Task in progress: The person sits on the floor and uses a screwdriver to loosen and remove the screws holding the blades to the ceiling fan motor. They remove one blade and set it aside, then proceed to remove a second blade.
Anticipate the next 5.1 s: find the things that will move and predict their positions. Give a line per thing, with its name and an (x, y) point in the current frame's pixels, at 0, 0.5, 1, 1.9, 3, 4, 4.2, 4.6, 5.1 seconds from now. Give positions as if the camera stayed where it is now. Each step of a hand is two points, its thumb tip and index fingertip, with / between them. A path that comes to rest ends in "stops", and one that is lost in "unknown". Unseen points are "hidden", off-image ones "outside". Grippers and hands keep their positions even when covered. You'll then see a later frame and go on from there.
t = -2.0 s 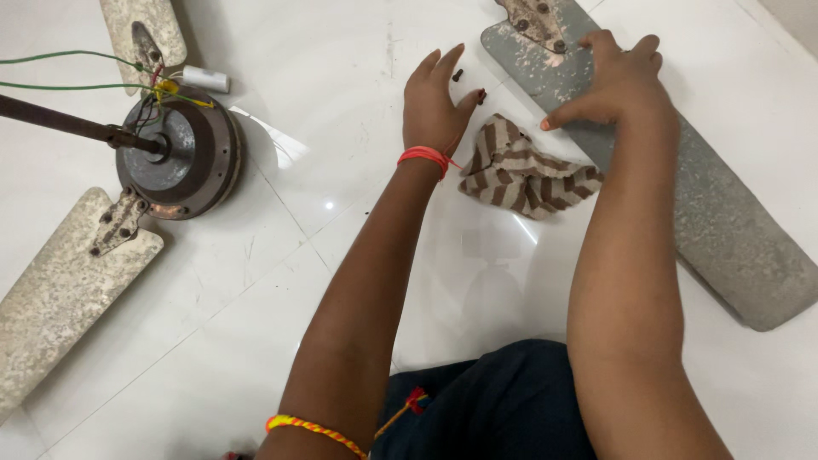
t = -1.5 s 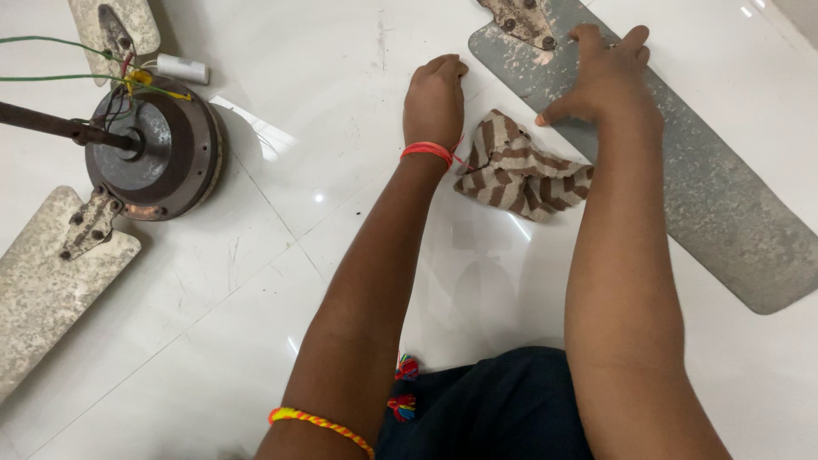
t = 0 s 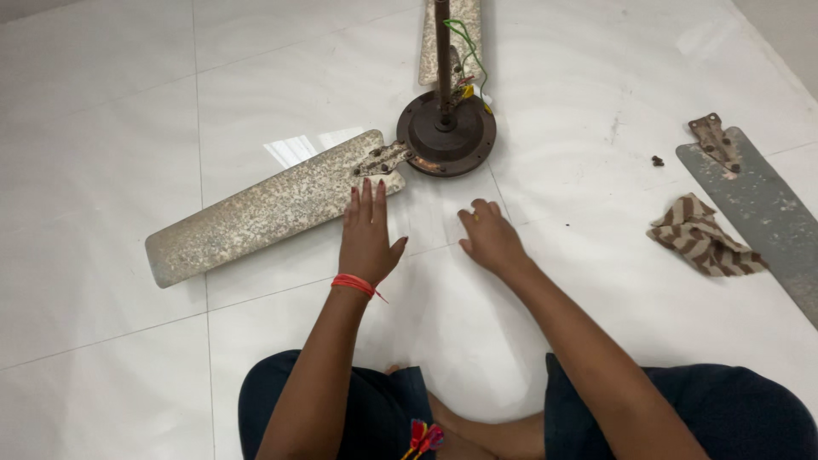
ceiling fan with two attached blades: (446, 134) (455, 130) (464, 124) (482, 102) (487, 116) (467, 123) (470, 115) (464, 118) (475, 109)
yellow-handled screwdriver: hidden (428, 212) (428, 204) (506, 195) hidden hidden hidden (674, 258) (637, 207)
left hand: (406, 238)/(379, 182) (380, 217)/(354, 168) (355, 216)/(317, 172) (357, 234)/(321, 218) (518, 313)/(515, 282) (541, 327)/(535, 278) (490, 286)/(479, 258) (380, 214)/(388, 209) (370, 201)/(377, 200)
right hand: (464, 245)/(462, 213) (383, 204)/(372, 173) (379, 202)/(361, 183) (443, 195)/(421, 182) (487, 270)/(531, 225) (594, 242)/(596, 209) (602, 225)/(606, 200) (597, 225)/(573, 196) (623, 225)/(593, 196)

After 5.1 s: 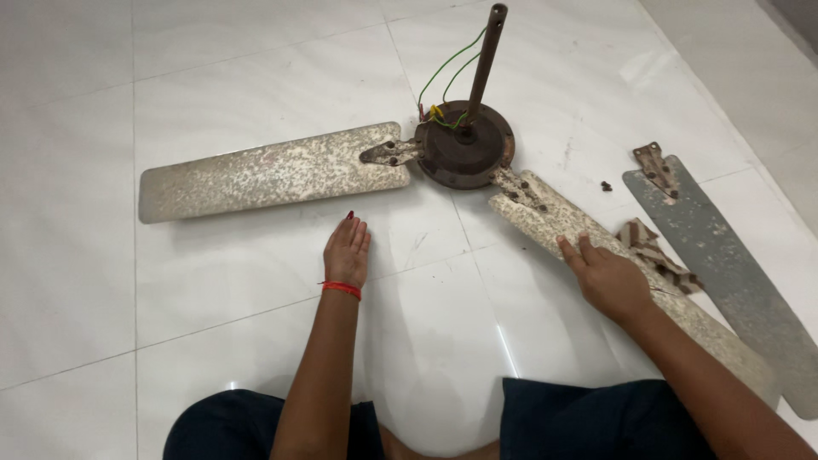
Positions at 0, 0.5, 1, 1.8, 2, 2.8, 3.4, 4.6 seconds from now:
ceiling fan with two attached blades: (464, 146) (473, 138) (471, 119) stops
yellow-handled screwdriver: (599, 249) (572, 202) (545, 153) (529, 153) (531, 154) (534, 151) (527, 153) (535, 153)
left hand: (346, 221)/(350, 219) (335, 208)/(338, 204) (448, 218)/(423, 174) (445, 232)/(413, 183) (446, 234)/(414, 186) (372, 197)/(361, 198) (347, 202)/(349, 196) (350, 197)/(357, 191)
right hand: (585, 262)/(561, 235) (593, 275)/(580, 233) (543, 142)/(549, 137) (524, 149)/(531, 145) (529, 148)/(539, 145) (535, 144)/(542, 142) (522, 151)/(530, 149) (529, 146)/(545, 140)

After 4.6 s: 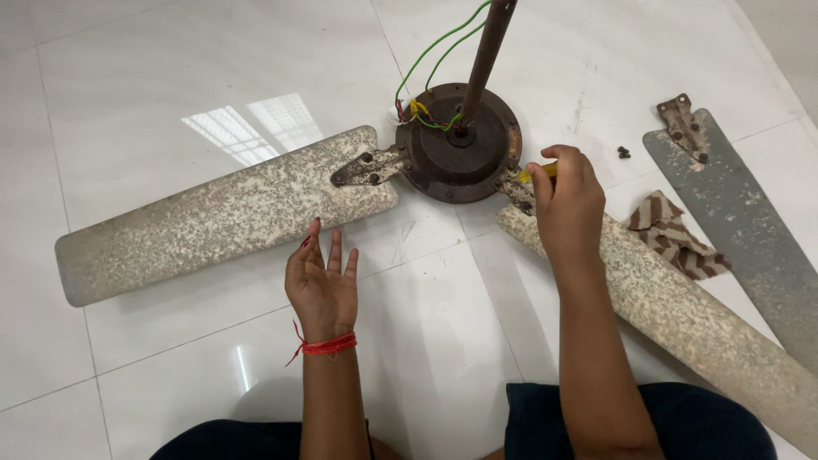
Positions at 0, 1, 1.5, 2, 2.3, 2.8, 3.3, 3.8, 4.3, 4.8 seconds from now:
yellow-handled screwdriver: (537, 172) (536, 176) (524, 168) (532, 168) (531, 169) (529, 171) (527, 173) (526, 186) (525, 180) (525, 173)
left hand: (306, 245)/(315, 224) (344, 243)/(312, 229) (326, 249)/(292, 239) (320, 248)/(298, 245) (305, 249)/(308, 231) (295, 248)/(307, 230) (294, 250)/(310, 232) (292, 249)/(320, 240) stops
right hand: (530, 163)/(549, 154) (559, 163)/(569, 163) (543, 112)/(548, 149) (572, 112)/(566, 131) (586, 98)/(586, 117) (570, 110)/(559, 131) (575, 111)/(572, 144) (582, 157)/(560, 185) (569, 121)/(547, 144) (594, 116)/(570, 147)

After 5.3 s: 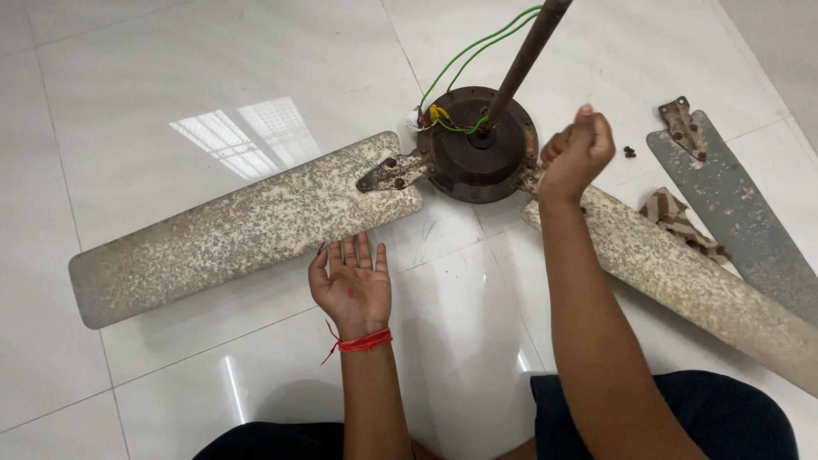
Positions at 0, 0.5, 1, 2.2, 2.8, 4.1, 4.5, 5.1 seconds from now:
right hand: (590, 105)/(574, 140) (557, 123)/(566, 149) (558, 160)/(573, 175) (541, 172)/(563, 169) (561, 168)/(566, 164) (541, 161)/(557, 146) (559, 163)/(553, 141) (537, 170)/(546, 149)

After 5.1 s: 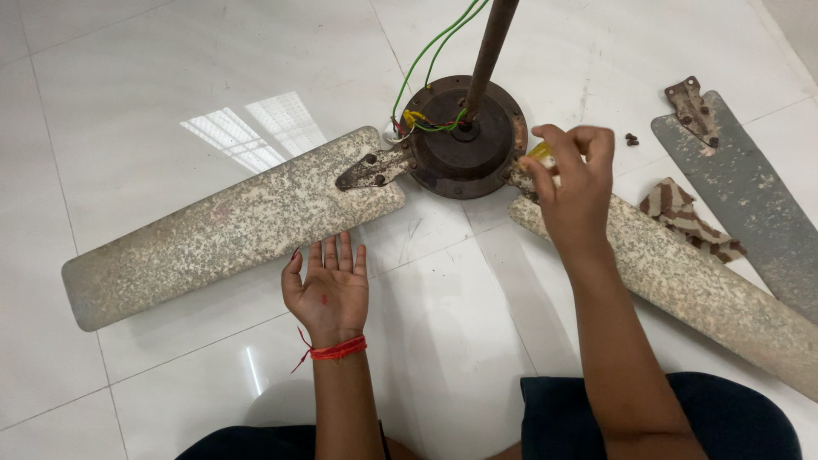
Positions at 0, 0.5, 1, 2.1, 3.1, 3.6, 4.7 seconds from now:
right hand: (526, 163)/(535, 140) (539, 151)/(548, 142) (537, 153)/(549, 134) (548, 149)/(537, 141) (551, 149)/(548, 123) (536, 160)/(533, 140) (542, 161)/(533, 132)

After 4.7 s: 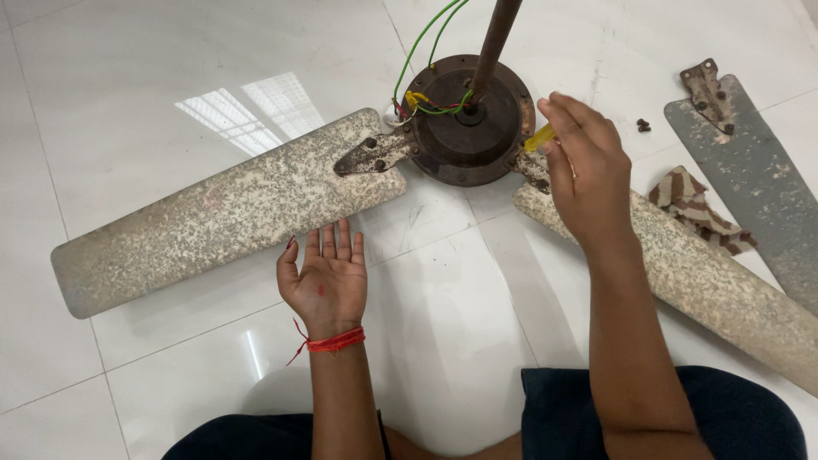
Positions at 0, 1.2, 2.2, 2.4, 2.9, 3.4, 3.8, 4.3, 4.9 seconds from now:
right hand: (555, 148)/(546, 116) (549, 137)/(557, 108) (543, 136)/(550, 120) (555, 127)/(569, 107) (558, 127)/(569, 103) (556, 131)/(554, 114) (544, 133)/(545, 117) (550, 131)/(547, 113) (562, 137)/(553, 121)

